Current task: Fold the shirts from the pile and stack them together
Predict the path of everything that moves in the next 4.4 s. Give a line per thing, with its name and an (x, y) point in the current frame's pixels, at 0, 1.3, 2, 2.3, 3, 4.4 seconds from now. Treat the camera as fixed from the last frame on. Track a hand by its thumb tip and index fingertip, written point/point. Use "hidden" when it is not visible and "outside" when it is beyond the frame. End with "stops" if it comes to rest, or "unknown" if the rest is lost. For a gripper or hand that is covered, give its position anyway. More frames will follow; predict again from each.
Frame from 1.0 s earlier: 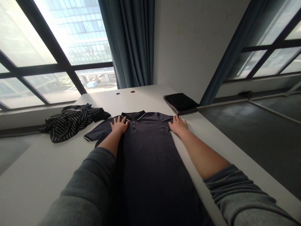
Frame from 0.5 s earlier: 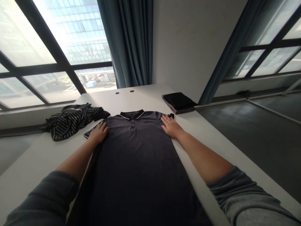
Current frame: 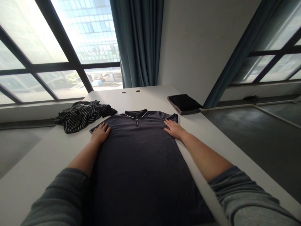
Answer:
right hand: (164, 129)/(164, 121) (155, 153)/(149, 141) (157, 173)/(149, 155) (157, 173)/(149, 155) (157, 174)/(149, 156) (172, 128)/(170, 126)

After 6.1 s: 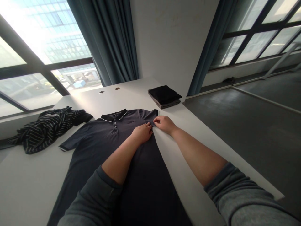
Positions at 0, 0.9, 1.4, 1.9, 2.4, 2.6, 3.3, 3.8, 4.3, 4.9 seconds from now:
dark navy polo shirt: (130, 162) (124, 164) stops
left hand: (152, 132)/(153, 126) (97, 141)/(95, 133) (91, 143)/(89, 135) (69, 151)/(69, 144) (67, 147)/(66, 148) (67, 147)/(59, 145) (67, 146)/(59, 142) (67, 144)/(69, 140) (68, 142)/(57, 142) (77, 144)/(76, 142)
right hand: (155, 123)/(153, 123) (146, 134)/(142, 125) (148, 131)/(143, 123) (157, 118)/(157, 114) (157, 117)/(158, 115) (156, 117)/(157, 112) (158, 117)/(158, 113) (158, 117)/(158, 113) (158, 117)/(158, 114) (155, 121)/(155, 115)

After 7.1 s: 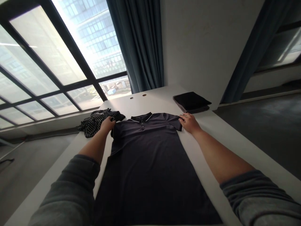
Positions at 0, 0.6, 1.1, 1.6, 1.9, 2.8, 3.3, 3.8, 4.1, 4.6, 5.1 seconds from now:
dark navy polo shirt: (148, 161) (151, 160) (146, 160) (137, 158) (132, 160) (130, 159) (133, 158) (134, 158) (132, 158) (130, 157) (137, 159)
left hand: (115, 121)/(113, 120) (137, 126)/(134, 128) (119, 140)/(119, 137) (119, 140)/(118, 139) (120, 140)/(121, 138) (121, 140)/(121, 135) (124, 146)/(123, 138) (122, 152)/(119, 144) (124, 160)/(122, 148) (127, 165)/(129, 152) (129, 168)/(132, 154)
right hand: (180, 118)/(179, 116) (178, 118)/(178, 116) (174, 120)/(172, 118) (131, 120)/(130, 120) (126, 121)/(126, 120) (122, 124)/(124, 123) (122, 129)/(123, 124) (122, 128)/(124, 122) (122, 128)/(123, 122) (126, 120)/(126, 118) (142, 123)/(143, 119)

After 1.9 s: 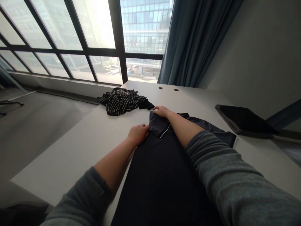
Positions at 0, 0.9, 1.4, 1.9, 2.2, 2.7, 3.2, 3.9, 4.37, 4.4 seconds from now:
dark navy polo shirt: (162, 163) (161, 162) (163, 160) (164, 162) (164, 161) (165, 160) (170, 165) (180, 174) (183, 174) (183, 174)
left hand: (148, 132)/(148, 130) (150, 133)/(149, 127) (151, 140)/(149, 130) (148, 147)/(144, 135) (152, 159)/(150, 143) (157, 167)/(158, 150) (158, 171)/(163, 156) outside/(223, 203) unknown
right hand: (154, 112)/(153, 110) (148, 113)/(149, 113) (147, 119)/(148, 113) (147, 118)/(149, 111) (147, 117)/(149, 111) (156, 111)/(156, 109) (172, 121)/(172, 116) (231, 140)/(227, 134) (222, 137)/(219, 133) (222, 137)/(219, 133)

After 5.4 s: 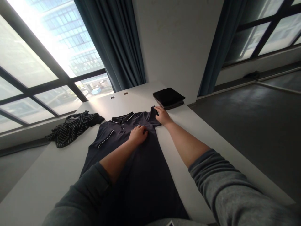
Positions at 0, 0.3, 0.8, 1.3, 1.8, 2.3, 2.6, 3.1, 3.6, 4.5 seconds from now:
dark navy polo shirt: (132, 163) (133, 162) (135, 161) (133, 159) (132, 156) (130, 160) stops
left hand: (146, 132)/(146, 130) (142, 117)/(144, 118) unknown
right hand: (157, 115)/(153, 107) (154, 114)/(149, 107) (143, 128)/(137, 125) (151, 135)/(149, 131) (154, 123)/(152, 123) (151, 129)/(151, 126) (154, 126)/(153, 125) (156, 127)/(153, 126) (157, 128)/(154, 129) (144, 135)/(142, 125)

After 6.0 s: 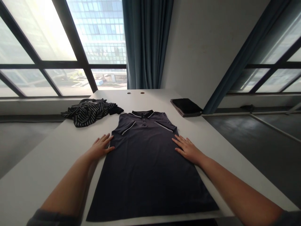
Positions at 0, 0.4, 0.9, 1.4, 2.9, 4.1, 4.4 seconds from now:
left hand: (113, 147)/(113, 136) (113, 144)/(113, 137) (112, 144)/(113, 137) (112, 144)/(113, 137) (112, 144)/(113, 137) (119, 148)/(120, 138) (119, 168)/(123, 155)
right hand: (176, 148)/(171, 139) (173, 140)/(171, 137) (160, 124)/(161, 125) (160, 124)/(160, 124) (160, 124)/(163, 118) (158, 145)/(155, 135) (176, 176)/(169, 159)

